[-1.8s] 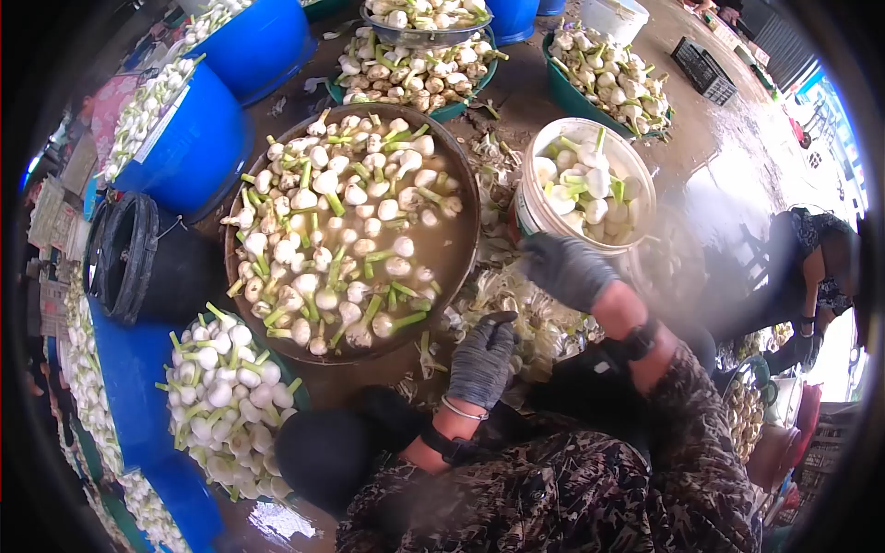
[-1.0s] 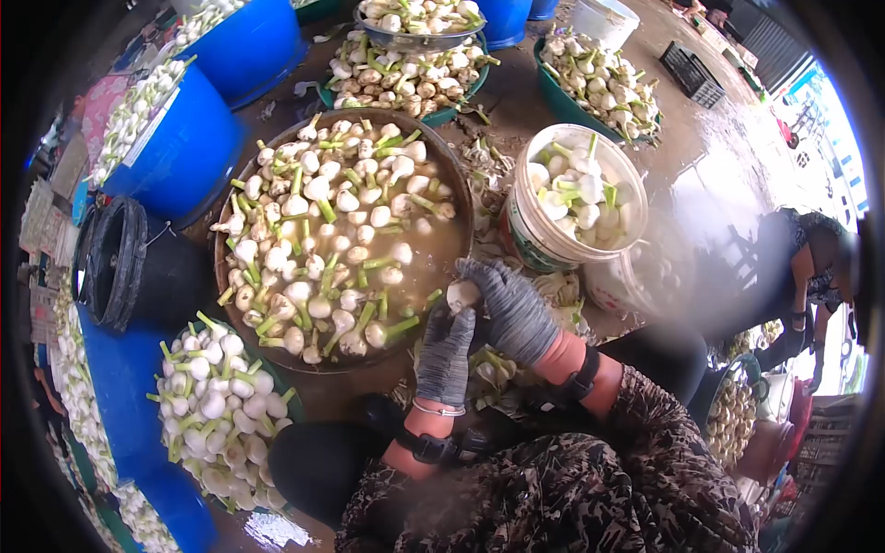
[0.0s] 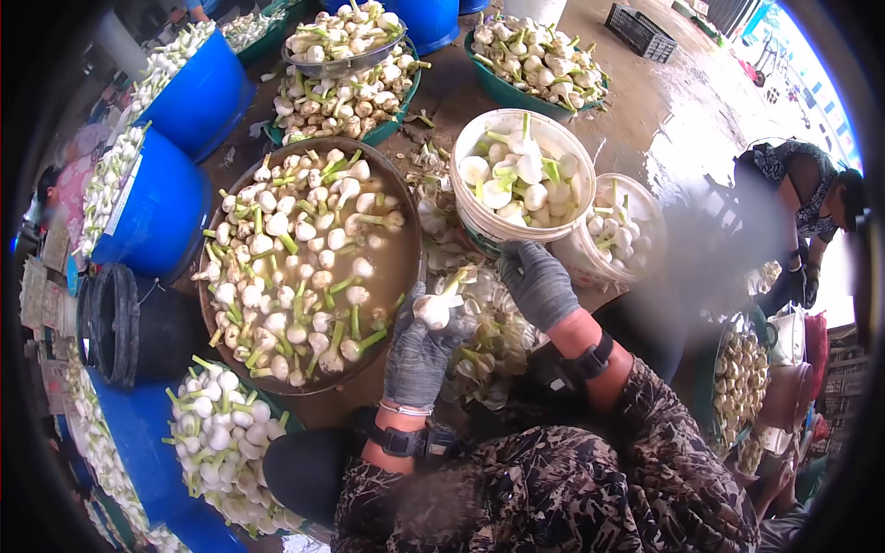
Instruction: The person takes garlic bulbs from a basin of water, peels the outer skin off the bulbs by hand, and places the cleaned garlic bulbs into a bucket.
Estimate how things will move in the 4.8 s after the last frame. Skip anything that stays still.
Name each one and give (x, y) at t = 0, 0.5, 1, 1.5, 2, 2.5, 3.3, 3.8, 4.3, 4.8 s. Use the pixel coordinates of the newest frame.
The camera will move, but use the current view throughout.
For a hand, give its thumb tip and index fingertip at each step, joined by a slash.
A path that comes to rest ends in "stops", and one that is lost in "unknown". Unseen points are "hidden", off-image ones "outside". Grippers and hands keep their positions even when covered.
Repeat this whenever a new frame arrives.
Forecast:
garlic bulb with green stem: (434, 310) (431, 314) (437, 319) (452, 327) (464, 333) (467, 329) (480, 333) (471, 327) (484, 328) (483, 325)
left hand: (425, 320)/(431, 292) (431, 320)/(434, 298) (440, 327)/(441, 306) (456, 338)/(460, 309) (472, 346)/(463, 299) (477, 348)/(455, 292) (484, 341)/(484, 310) (478, 337)/(467, 306) (491, 344)/(460, 291) (493, 342)/(465, 292)
right hand: (498, 267)/(503, 256) (514, 258)/(518, 248) (504, 277)/(505, 263) (478, 324)/(486, 318) (475, 324)/(469, 318) (475, 331)/(475, 320) (516, 302)/(522, 294) (492, 332)/(493, 315) (505, 322)/(511, 313) (506, 300)/(507, 299)

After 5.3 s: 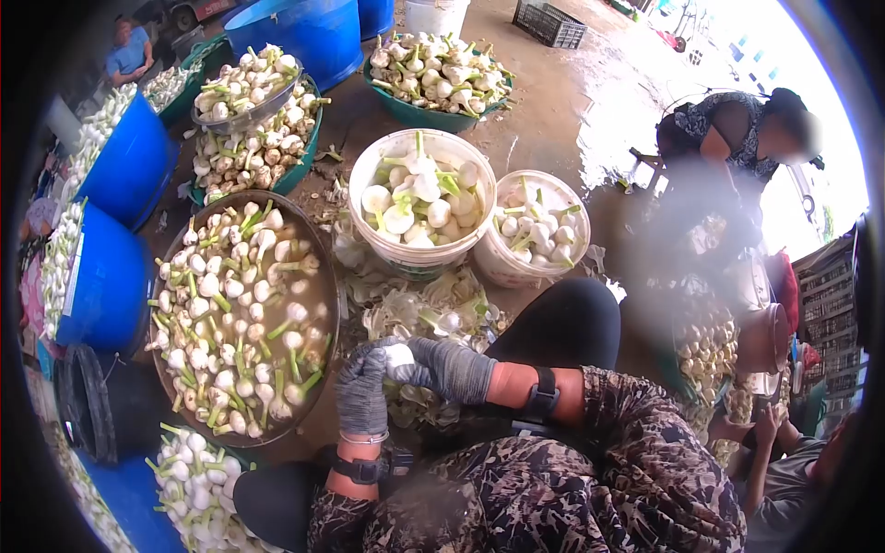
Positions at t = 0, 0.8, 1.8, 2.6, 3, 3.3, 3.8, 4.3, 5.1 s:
garlic bulb with green stem: hidden hidden (354, 341) (337, 346) (350, 347) (351, 354) (372, 366) (383, 367) (378, 359)
left hand: (379, 350)/(390, 343) (326, 368)/(324, 354) (372, 349)/(356, 335) (336, 358)/(333, 336) (352, 356)/(345, 331) (345, 359)/(348, 333) (374, 372)/(371, 339) (387, 380)/(369, 336) (387, 373)/(359, 329)
right hand: (397, 371)/(398, 365) (304, 317)/(302, 300) (372, 339)/(379, 333) (395, 292)/(404, 287) (359, 337)/(362, 321) (402, 287)/(398, 272) (384, 357)/(389, 352) (395, 350)/(400, 346) (386, 334)/(394, 331)

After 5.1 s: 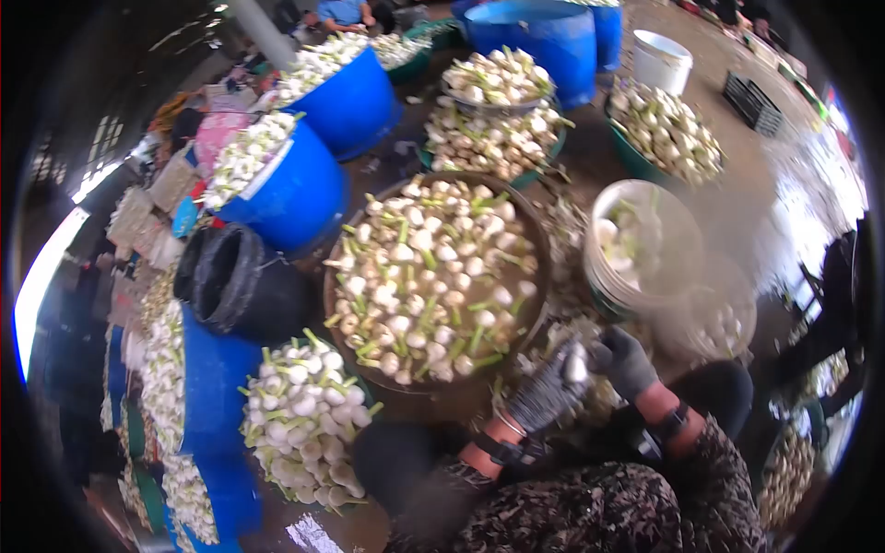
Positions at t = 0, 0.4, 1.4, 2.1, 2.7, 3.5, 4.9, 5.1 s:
garlic bulb with green stem: (577, 365) (568, 347) hidden hidden hidden hidden hidden hidden
left hand: (581, 379)/(576, 334) (565, 357)/(570, 333) (534, 346)/(534, 330) (549, 343)/(555, 328) (570, 350)/(559, 336) (555, 349)/(555, 338) (559, 356)/(555, 336) (572, 352)/(575, 331)
right hand: (592, 348)/(597, 348) (606, 346)/(611, 340) (525, 304)/(518, 292) (563, 329)/(563, 314) (585, 345)/(590, 341) (583, 338)/(587, 339) (619, 323)/(622, 308) (588, 363)/(591, 347)

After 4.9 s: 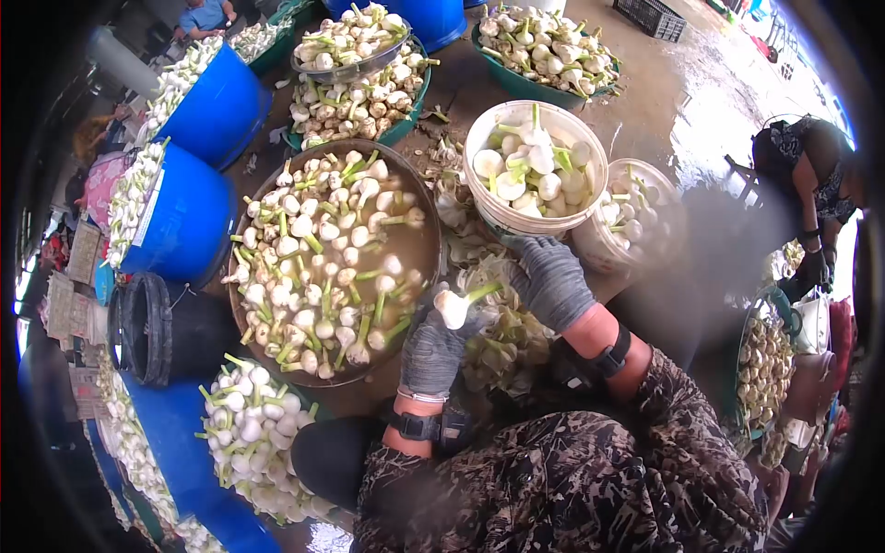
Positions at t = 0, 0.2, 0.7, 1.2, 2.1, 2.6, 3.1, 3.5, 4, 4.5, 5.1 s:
garlic bulb with green stem: (452, 307) (459, 306) (472, 315) (450, 318) hidden hidden hidden hidden hidden hidden hidden
garlic bulb with green stem: hidden hidden hidden hidden hidden (411, 279) (454, 293) (461, 300) (455, 309) (471, 314) (482, 323)
left hand: (455, 314)/(446, 292) (461, 310)/(463, 284) (483, 320)/(481, 297) (428, 306)/(444, 294) (441, 313)/(435, 298) (395, 315)/(381, 306) (455, 301)/(443, 283) (466, 308)/(453, 289) (459, 309)/(471, 293) (478, 317)/(479, 296) (487, 329)/(485, 301)
right hand: (512, 262)/(512, 245) (484, 317)/(483, 299) (489, 305)/(495, 299) (481, 348)/(477, 339) (433, 266)/(442, 258) (403, 276)/(404, 272) (480, 275)/(485, 267) (483, 291)/(488, 285) (492, 294)/(492, 276) (495, 312)/(498, 305) (500, 321)/(497, 308)

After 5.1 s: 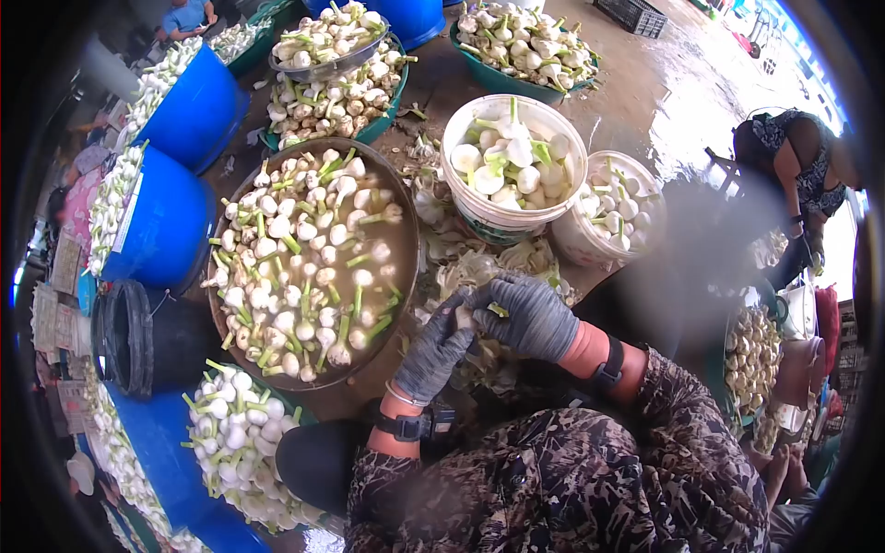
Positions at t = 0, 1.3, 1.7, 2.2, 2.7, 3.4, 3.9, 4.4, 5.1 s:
garlic bulb with green stem: (463, 318) (471, 303) (481, 300) (499, 308) hidden hidden hidden hidden hidden
large garlic bulb with green stem: hidden hidden hidden hidden hidden (403, 283) (419, 299) (417, 305) (422, 299)
left hand: (468, 324)/(466, 295) (478, 310)/(478, 291) (479, 302)/(477, 297) (509, 316)/(490, 278) (421, 314)/(419, 294) (394, 306)/(377, 291) (431, 300)/(422, 285) stops
right hand: (481, 314)/(478, 301) (477, 288)/(483, 293) (487, 300)/(498, 288) (503, 267)/(479, 291) (419, 256)/(422, 249) (393, 249)/(387, 263) (440, 294)/(449, 285) (446, 295)/(451, 291) (447, 291)/(457, 284)

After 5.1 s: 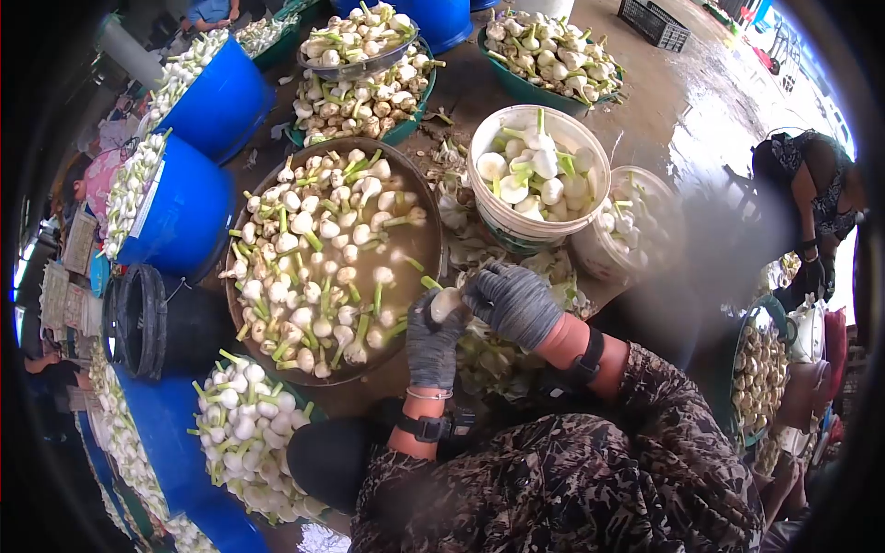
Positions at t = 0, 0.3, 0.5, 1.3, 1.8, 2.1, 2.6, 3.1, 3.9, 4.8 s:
large garlic bulb with green stem: (445, 304) (452, 307) (452, 309) (446, 320) (458, 320) (475, 332) (456, 323) (456, 311) (460, 313) (529, 190)
left hand: (458, 306)/(439, 291) (468, 311)/(446, 296) (468, 313)/(447, 298) (450, 329)/(440, 291) (467, 340)/(466, 301) (501, 357)/(484, 304) (448, 319)/(450, 290) (487, 316)/(474, 300) (482, 321)/(473, 302) (432, 312)/(423, 293)
right hand: (471, 297)/(480, 291) (478, 298)/(485, 292) (477, 298)/(484, 292) (506, 278)/(507, 274) (485, 319)/(481, 307) (483, 311)/(491, 308) (487, 311)/(491, 307) (466, 292)/(464, 295) (486, 318)/(487, 303) (473, 207)/(463, 225)

